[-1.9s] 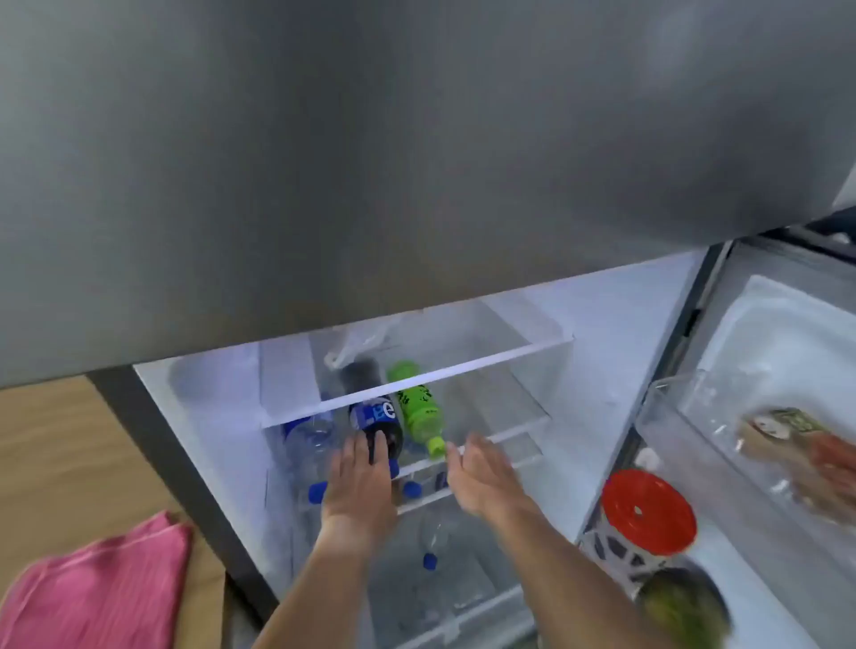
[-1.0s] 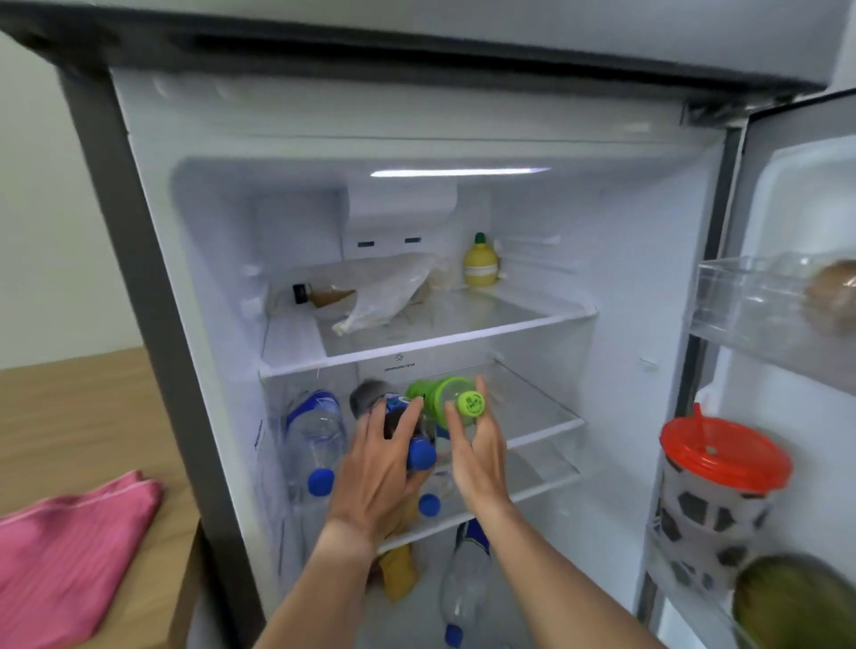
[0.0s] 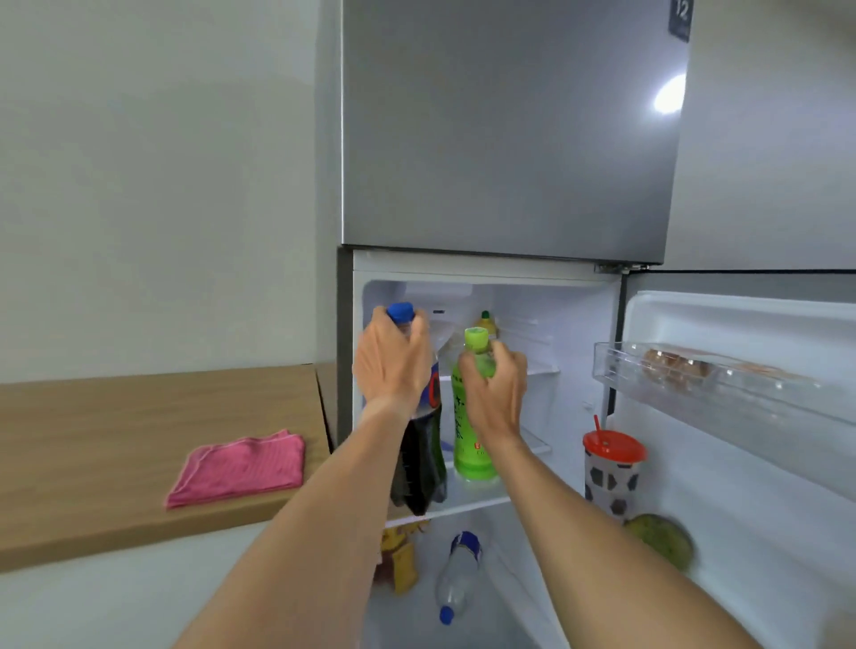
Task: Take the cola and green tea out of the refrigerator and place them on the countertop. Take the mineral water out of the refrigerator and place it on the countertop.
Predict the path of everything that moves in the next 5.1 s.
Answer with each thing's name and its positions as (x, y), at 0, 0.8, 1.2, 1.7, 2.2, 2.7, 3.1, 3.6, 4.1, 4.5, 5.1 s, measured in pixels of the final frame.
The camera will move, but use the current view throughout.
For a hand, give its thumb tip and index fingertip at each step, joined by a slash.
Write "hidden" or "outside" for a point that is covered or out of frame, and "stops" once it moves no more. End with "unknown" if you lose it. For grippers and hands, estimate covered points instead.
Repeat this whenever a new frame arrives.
cola bottle with blue cap: (416, 415) (111, 388) (139, 372) stops
green tea bottle: (472, 405) (215, 353) (214, 371) stops
large clear water bottle with blue label: (372, 430) (372, 430) (372, 430) (372, 430) (372, 430) (372, 430) (372, 430) (372, 430) (399, 430) (398, 403) (353, 373)
left hand: (415, 311)/(406, 323) (100, 270)/(93, 285) (129, 268)/(128, 288) (131, 273)/(94, 265) (189, 395)/(163, 359) (384, 455)/(381, 437) (406, 468)/(401, 451) (389, 478)/(394, 453) (429, 456)/(426, 439) (414, 376)/(403, 369) (332, 219)/(326, 224)
right hand: (462, 356)/(466, 364) (195, 290)/(209, 295) (191, 312)/(203, 322) (197, 327)/(243, 315) (246, 390)/(270, 355) (439, 446)/(454, 422) (457, 466)/(468, 451) (442, 477)/(453, 457) (456, 470)/(472, 447) (469, 448)/(491, 418) (408, 404)/(434, 365)

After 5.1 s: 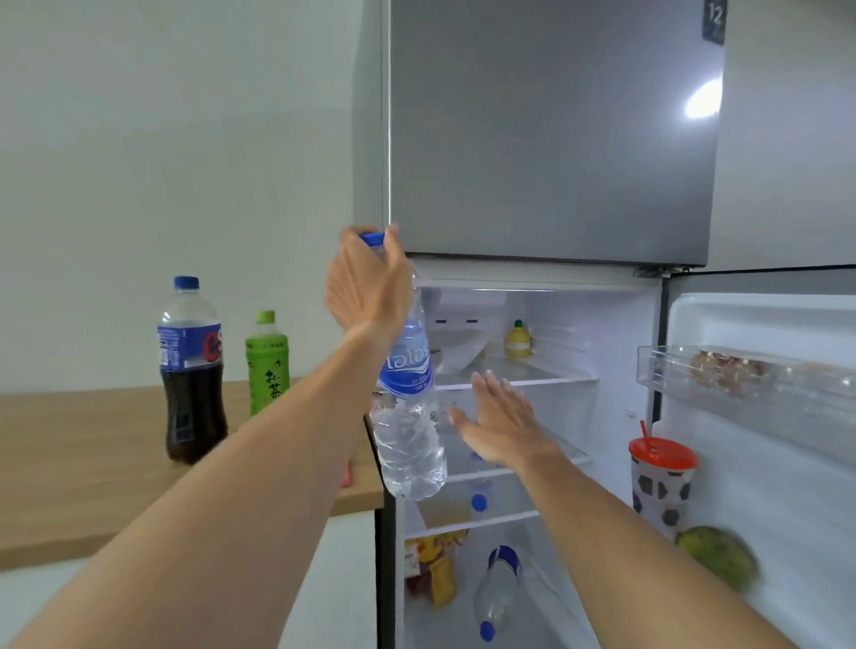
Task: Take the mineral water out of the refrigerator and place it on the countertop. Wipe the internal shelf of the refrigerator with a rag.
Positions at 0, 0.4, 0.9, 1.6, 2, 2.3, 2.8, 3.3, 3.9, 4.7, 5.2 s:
large clear water bottle with blue label: (403, 375) (201, 354) (83, 380) (110, 361) (110, 361) (110, 361) hidden hidden hidden hidden hidden
pink rag: (346, 475) (346, 475) (346, 475) (273, 457) (281, 483) (362, 496) (522, 475) (524, 462) (540, 442) (506, 431) (492, 446)
left hand: (385, 228)/(377, 234) (187, 174)/(175, 185) (72, 223)/(50, 230) (145, 309)/(66, 269) (160, 397)/(110, 369) (328, 381)/(315, 351) (471, 424)/(463, 419) (454, 443)/(452, 444) (456, 440)/(443, 436) stops
right hand: (452, 408)/(475, 370) (318, 381)/(340, 367) (252, 462)/(290, 434) (263, 448)/(278, 431) (284, 467)/(295, 456) (365, 468)/(364, 495) (519, 447)/(519, 457) (527, 438)/(523, 454) (541, 417)/(537, 434) (498, 422)/(504, 419) (483, 442)/(486, 430)

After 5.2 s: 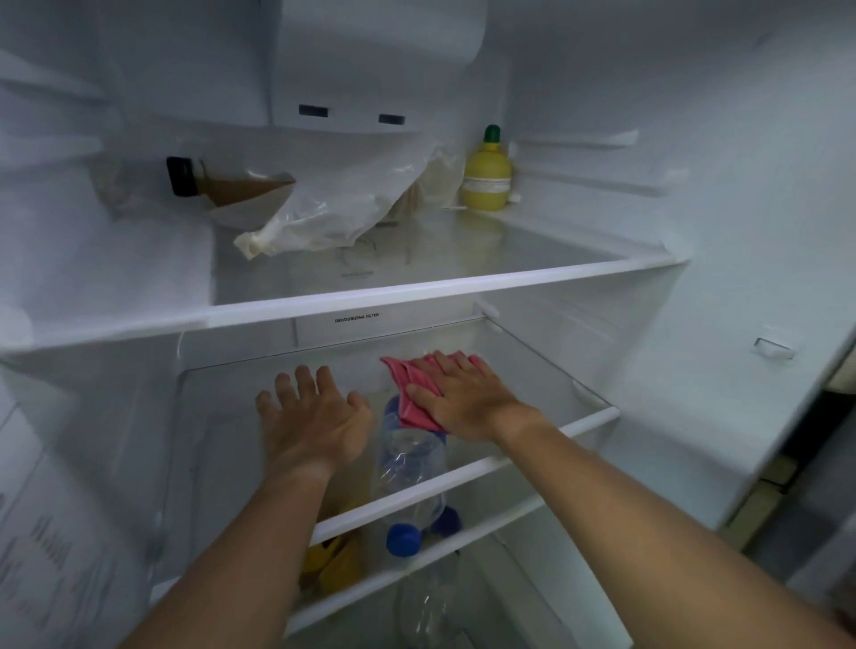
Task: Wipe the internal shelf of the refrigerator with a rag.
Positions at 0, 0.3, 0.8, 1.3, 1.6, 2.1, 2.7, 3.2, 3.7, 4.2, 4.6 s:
pink rag: (428, 388) (529, 386) (369, 372) (433, 337) (475, 348) (448, 408) (387, 396) (452, 337) (488, 408) (385, 489) (539, 430)
left hand: (353, 391)/(325, 370) (354, 391)/(326, 369) (345, 396)/(327, 373) (350, 388)/(326, 361) (344, 391)/(323, 369) (283, 425)/(268, 412) (290, 421)/(271, 398) (294, 414)/(275, 382) (291, 419)/(255, 384) (294, 418)/(251, 401) (293, 418)/(251, 402)
right hand: (411, 384)/(416, 353) (508, 382)/(513, 357) (353, 378)/(353, 350) (415, 339)/(421, 317) (460, 350)/(460, 324) (420, 410)/(429, 369) (373, 392)/(377, 361) (436, 333)/(452, 315) (464, 414)/(477, 386) (373, 482)/(370, 437) (532, 424)/(584, 411)

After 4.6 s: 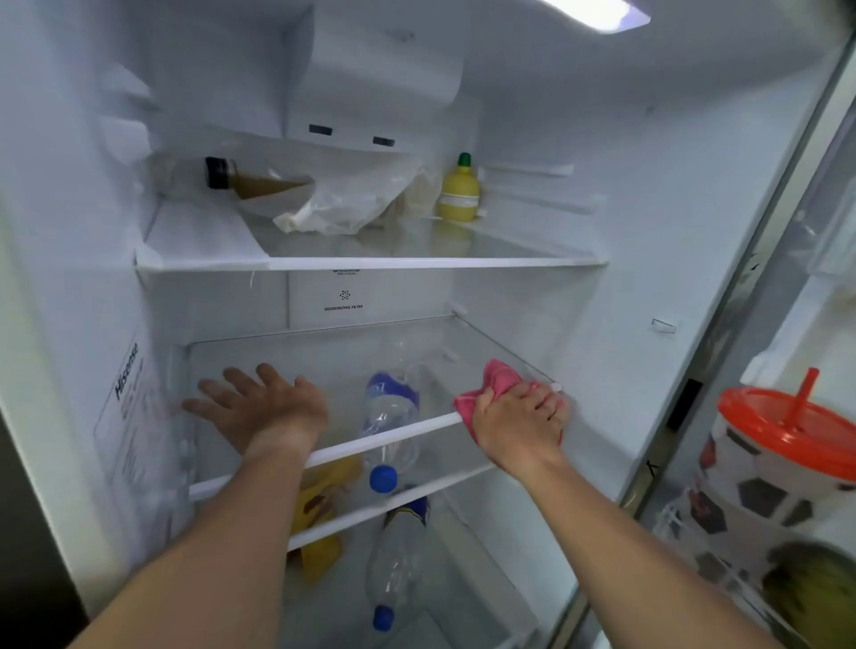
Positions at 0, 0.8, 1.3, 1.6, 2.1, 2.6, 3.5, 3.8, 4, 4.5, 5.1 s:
pink rag: (498, 399) (313, 353) (407, 333) (470, 355) (394, 403) (357, 442) (348, 479) (338, 490) (352, 483) (367, 501) hidden
left hand: (297, 379)/(257, 368) (289, 379)/(254, 358) (285, 380)/(254, 366) (293, 379)/(256, 361) (294, 381)/(259, 363) (296, 400)/(271, 386) (270, 453)/(247, 414) (322, 424)/(299, 453) (321, 426)/(300, 455) (323, 444)/(306, 461) (260, 517)/(218, 532)
right hand: (492, 391)/(534, 384) (300, 363)/(301, 338) (392, 333)/(399, 315) (457, 359)/(454, 332) (379, 403)/(384, 373) (346, 421)/(346, 392) (336, 453)/(321, 416) (330, 504)/(341, 397) (375, 430)/(366, 397) (408, 435)/(407, 418) (480, 510)/(486, 486)

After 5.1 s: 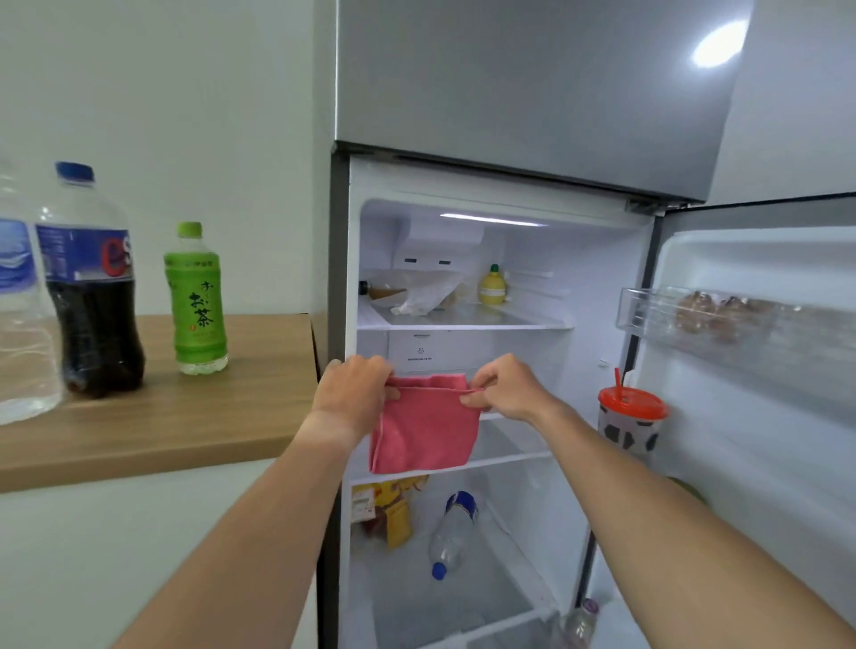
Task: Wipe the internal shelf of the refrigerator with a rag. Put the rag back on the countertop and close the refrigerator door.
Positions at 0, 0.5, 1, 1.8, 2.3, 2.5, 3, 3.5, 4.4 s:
pink rag: (425, 423) (293, 407) (231, 414) (229, 406) stops
lower refrigerator door: (756, 442) (756, 442) (756, 442) (756, 442) (756, 442) outside outside (744, 501) (571, 472)
left hand: (400, 379)/(388, 387) (248, 352)/(246, 349) (189, 381)/(195, 368) (259, 355)/(250, 331) (399, 407)/(367, 344) (409, 422)/(378, 360) (415, 435)/(384, 377) (358, 436)/(336, 374) (258, 464)/(233, 412)
right hand: (462, 404)/(466, 400) (354, 366)/(360, 365) (285, 385)/(284, 380) (326, 379)/(335, 360) (610, 489)/(641, 473) (678, 582)/(713, 550) (597, 571)/(666, 526) (480, 526)/(537, 487) (292, 432)/(356, 374)

